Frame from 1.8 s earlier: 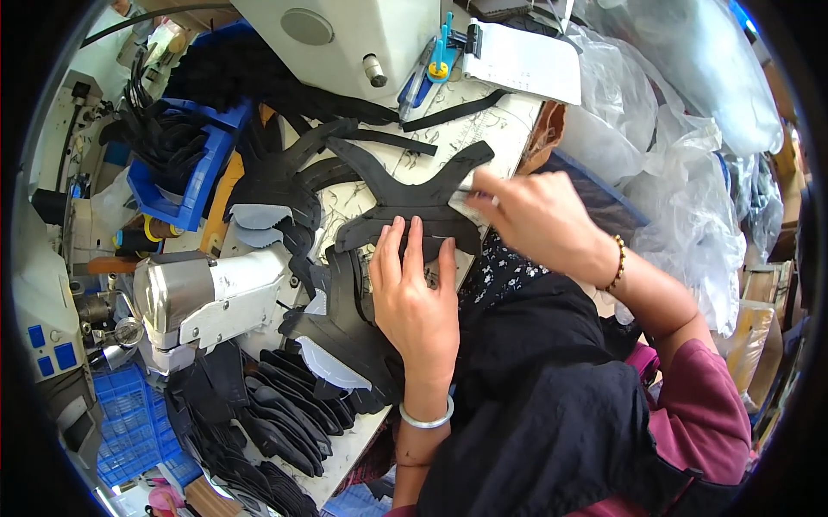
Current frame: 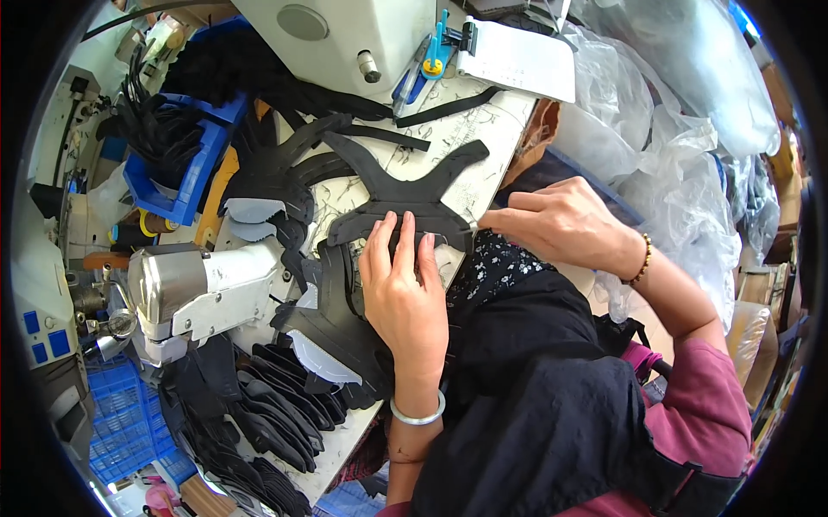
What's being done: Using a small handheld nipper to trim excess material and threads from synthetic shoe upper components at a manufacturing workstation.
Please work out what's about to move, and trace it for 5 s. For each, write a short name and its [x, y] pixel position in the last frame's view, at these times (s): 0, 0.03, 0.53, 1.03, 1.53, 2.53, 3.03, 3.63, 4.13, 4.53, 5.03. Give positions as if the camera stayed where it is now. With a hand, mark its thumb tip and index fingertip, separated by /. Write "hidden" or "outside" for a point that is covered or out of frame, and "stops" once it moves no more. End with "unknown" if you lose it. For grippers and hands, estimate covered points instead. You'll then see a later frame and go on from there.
blue-handled thread nipper: hidden hidden hidden [511, 227] [506, 131] [462, 110] [436, 128] [363, 183] [362, 154] [447, 104] [382, 112]
black forked shoe upper piece with gray patch: [402, 208] [404, 208] [403, 208] [402, 207] [438, 237] [428, 230] [409, 234] [405, 252] [386, 261] [359, 270] [347, 287]
right hand: [515, 228]/[498, 212] [519, 228]/[500, 214] [529, 260]/[504, 258] [511, 257]/[496, 214] [461, 194]/[470, 189] [426, 133]/[429, 105] [413, 140]/[410, 115] [375, 196]/[348, 165] [363, 149]/[349, 113] [417, 131]/[404, 123] [363, 166]/[347, 144]

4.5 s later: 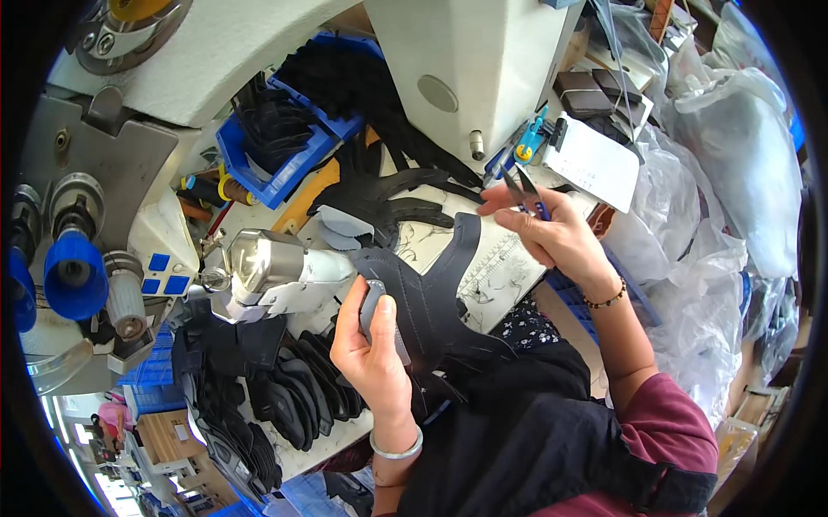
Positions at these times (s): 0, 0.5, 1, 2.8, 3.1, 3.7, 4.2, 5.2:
blue-handled thread nipper: [529, 198] [480, 189] [456, 324] [461, 316] [508, 305] [502, 262] [510, 259] [496, 222]
black forked shoe upper piece with gray patch: [427, 304] [411, 313] [385, 321] [394, 273] [386, 282] [388, 275] [387, 278] [373, 316]
left hand: [383, 300]/[361, 271] [374, 303]/[355, 281] [346, 308]/[331, 289] [355, 269]/[330, 253] [351, 273]/[325, 257] [347, 277]/[320, 260] [348, 281]/[319, 263] [325, 319]/[303, 302]
right hand: [503, 213]/[493, 201] [455, 226]/[446, 203] [439, 345]/[419, 322] [452, 321]/[443, 305] [463, 335]/[467, 321] [463, 282]/[467, 282] [482, 281]/[465, 278] [475, 237]/[487, 248]

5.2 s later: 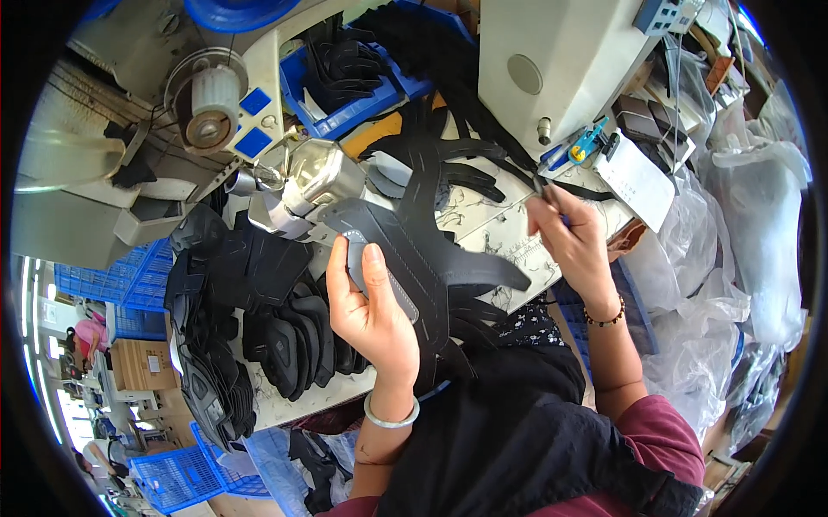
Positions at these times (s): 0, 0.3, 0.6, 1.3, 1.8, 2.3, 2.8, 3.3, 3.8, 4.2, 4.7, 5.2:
blue-handled thread nipper: [551, 200] [516, 282] [494, 280] [495, 287] [504, 278] [555, 238] [592, 228] [465, 146] [563, 155] [601, 188] [610, 187] [562, 207]
black forked shoe upper piece with gray patch: [422, 258] [409, 262] [424, 251] [436, 241] [451, 234] [455, 211] [425, 291] [410, 294] [454, 306] stops
black forked shoe upper piece with gray patch: [404, 149] [404, 149] [404, 149] [404, 149] [404, 149] [404, 149] [404, 149] [417, 155] [475, 133] [536, 208] [536, 236] [515, 261]
left hand: [368, 252]/[345, 233] [363, 255]/[342, 239] [378, 240]/[359, 223] [397, 230]/[380, 215] [406, 225]/[383, 209] [483, 243]/[483, 240] [428, 322]/[419, 309] [405, 320]/[376, 340] [432, 228]/[402, 189] [466, 234]/[471, 196] [490, 245]/[483, 216] [482, 244]/[471, 220]
right hand: [530, 210]/[537, 224] [476, 298]/[481, 280] [463, 305]/[450, 297] [463, 299]/[466, 291] [477, 294]/[485, 288] [527, 259]/[519, 265] [580, 240]/[568, 207] [471, 156]/[471, 143] [540, 170]/[546, 160] [580, 212]/[579, 204] [598, 186]/[578, 200] [525, 219]/[523, 185]

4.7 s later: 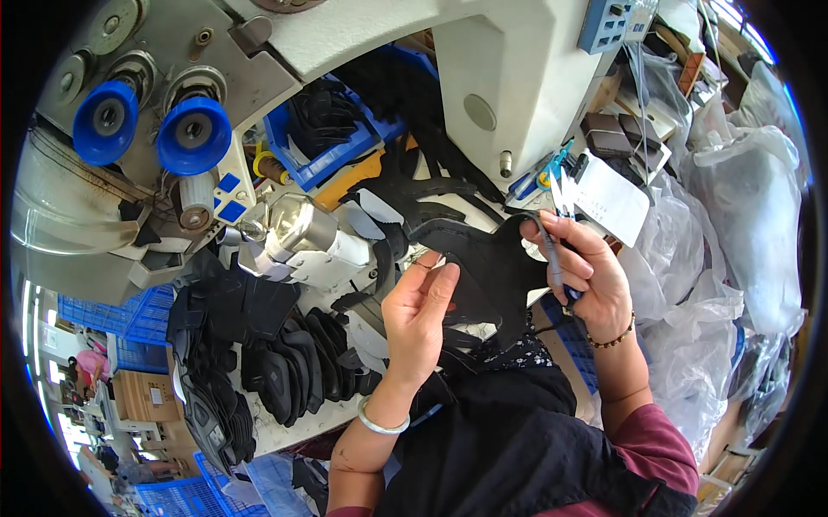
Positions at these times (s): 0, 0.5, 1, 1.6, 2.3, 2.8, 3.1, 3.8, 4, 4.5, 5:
blue-handled thread nipper: [565, 213] [515, 239] [490, 226] [511, 214] [484, 266] [472, 285] [537, 217] [536, 255] [535, 243] [516, 274] [512, 265]
black forked shoe upper piece with gray patch: [489, 269] [474, 292] [475, 302] [477, 309] [471, 310] [471, 318] [466, 308] [449, 250] [471, 227] [414, 255] [423, 252]
left hand: [454, 278]/[449, 251] [446, 278]/[437, 257] [462, 272]/[454, 270] [466, 270]/[453, 254] [457, 271]/[451, 251] [454, 280]/[450, 260] [448, 270]/[439, 267] [464, 299]/[472, 306] [450, 310]/[444, 298] [446, 276]/[442, 258] [440, 276]/[439, 253]
right hand: [553, 213]/[533, 230] [479, 253]/[478, 222] [473, 245]/[465, 245] [483, 241]/[471, 242] [478, 270]/[471, 240] [479, 275]/[472, 255] [498, 234]/[502, 218] [501, 278]/[493, 282] [504, 265]/[495, 260] [480, 278]/[490, 250] [482, 269]/[488, 250]

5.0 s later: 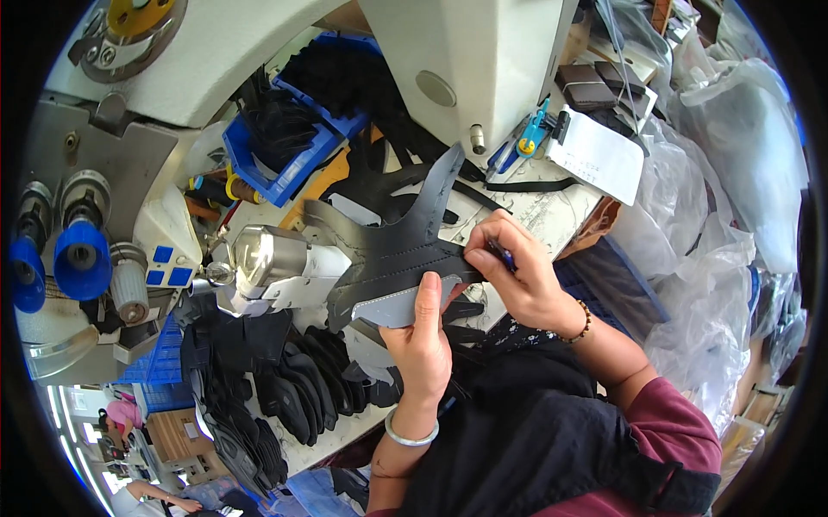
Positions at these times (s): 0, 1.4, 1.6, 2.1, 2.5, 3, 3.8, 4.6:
blue-handled thread nipper: [502, 253] [507, 250] [475, 250] [492, 237] [531, 215] [537, 210] [525, 221] [588, 171]
left hand: [424, 281]/[419, 256] [445, 282]/[429, 254] [443, 284]/[427, 254] [444, 284]/[426, 255] [431, 275]/[416, 252] [425, 277]/[409, 241] [403, 279]/[396, 239] [400, 281]/[386, 241]
right hand: [471, 262]/[473, 242] [465, 263]/[474, 234] [458, 255]/[463, 233] [455, 253]/[469, 227] [488, 224]/[502, 212] [495, 217]/[507, 205] [488, 222]/[502, 196] [553, 173]/[558, 177]

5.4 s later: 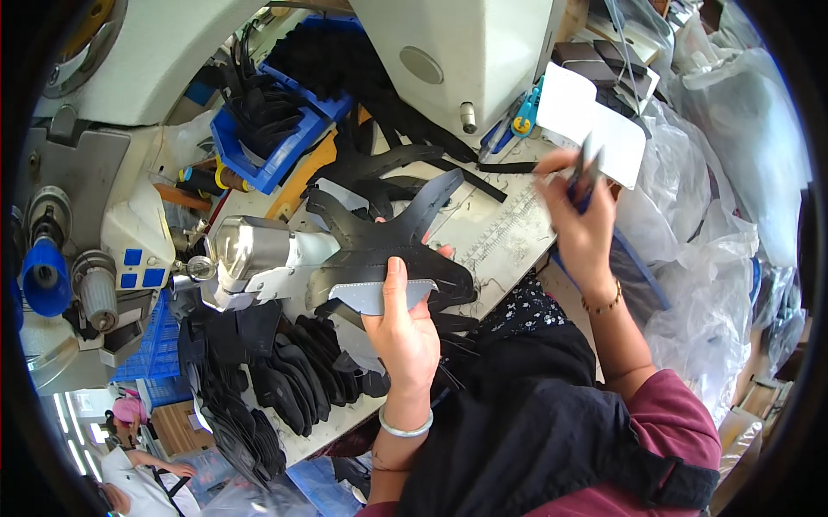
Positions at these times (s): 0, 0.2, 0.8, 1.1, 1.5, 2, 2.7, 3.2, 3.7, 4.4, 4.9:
blue-handled thread nipper: [585, 176] [505, 275] [524, 272] [556, 203] [536, 231] [530, 200] [475, 222] [456, 224] [418, 217] [408, 268] [426, 215]
black forked shoe upper piece with gray patch: [383, 252] [387, 251] [385, 249] [385, 248] [413, 232] [375, 230] [371, 247] [377, 265] [389, 284] [381, 305] [404, 300]
left hand: [395, 259]/[383, 225] [400, 257]/[392, 230] [394, 256]/[397, 228] [399, 254]/[396, 223] [436, 244]/[451, 230] [399, 242]/[423, 235] [375, 266]/[398, 250] [393, 276]/[414, 278] [395, 294]/[381, 262] [390, 310]/[396, 300] [401, 316]/[389, 283]
right hand: [538, 184]/[543, 169] [485, 286]/[474, 254] [485, 284]/[493, 263] [522, 216]/[522, 200] [512, 248]/[506, 240] [514, 214]/[510, 224] [445, 254]/[438, 228] [421, 244]/[424, 219] [393, 224]/[393, 205] [416, 261]/[387, 253] [412, 214]/[401, 198]

